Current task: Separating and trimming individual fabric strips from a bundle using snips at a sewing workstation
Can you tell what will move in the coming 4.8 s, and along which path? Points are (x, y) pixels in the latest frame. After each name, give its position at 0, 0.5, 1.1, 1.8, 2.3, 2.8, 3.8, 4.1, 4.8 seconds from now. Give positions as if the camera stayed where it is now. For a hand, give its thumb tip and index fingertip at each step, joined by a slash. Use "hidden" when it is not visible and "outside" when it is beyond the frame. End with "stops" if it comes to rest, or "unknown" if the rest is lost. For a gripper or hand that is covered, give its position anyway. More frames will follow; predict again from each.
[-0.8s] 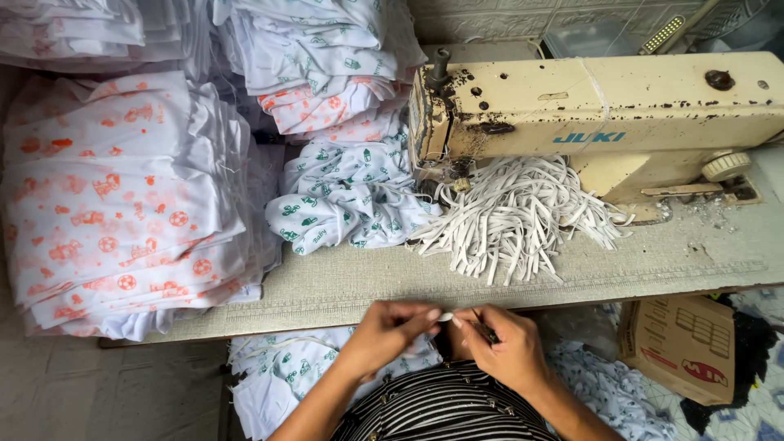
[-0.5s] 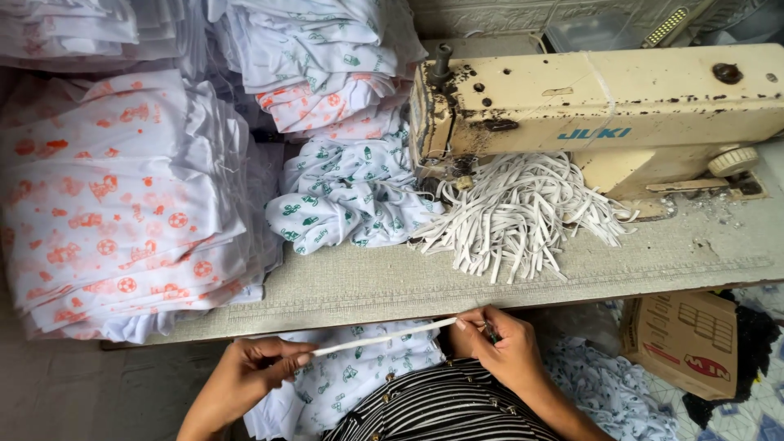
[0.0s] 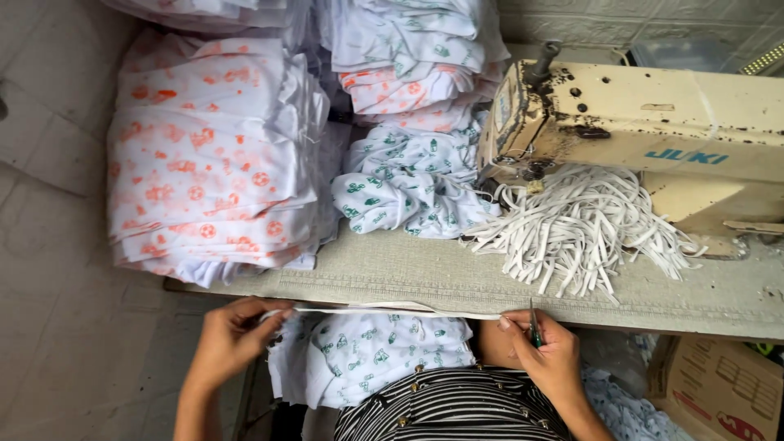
white fabric strip: (398, 310) (406, 313) (551, 323) (489, 272) (493, 292) (448, 325) (463, 354) (525, 257) hidden
dark metal thread snips: (534, 327) (553, 337) (611, 365) (548, 301) (543, 276) (539, 328) hidden hidden hidden
left hand: (288, 316)/(292, 307) (289, 299)/(293, 295) (540, 299)/(548, 296) (518, 244)/(517, 245) (516, 277)/(513, 262) (386, 337)/(397, 331) (356, 305)/(360, 301) (522, 263)/(523, 258) (539, 298)/(543, 293)
right hand: (507, 323)/(506, 318) (531, 348)/(527, 339) (570, 377)/(566, 371) (541, 257)/(516, 281) (528, 268)/(515, 278) (511, 327)/(511, 328) (560, 349)/(558, 347) (632, 253)/(615, 250) (557, 277)/(551, 299)

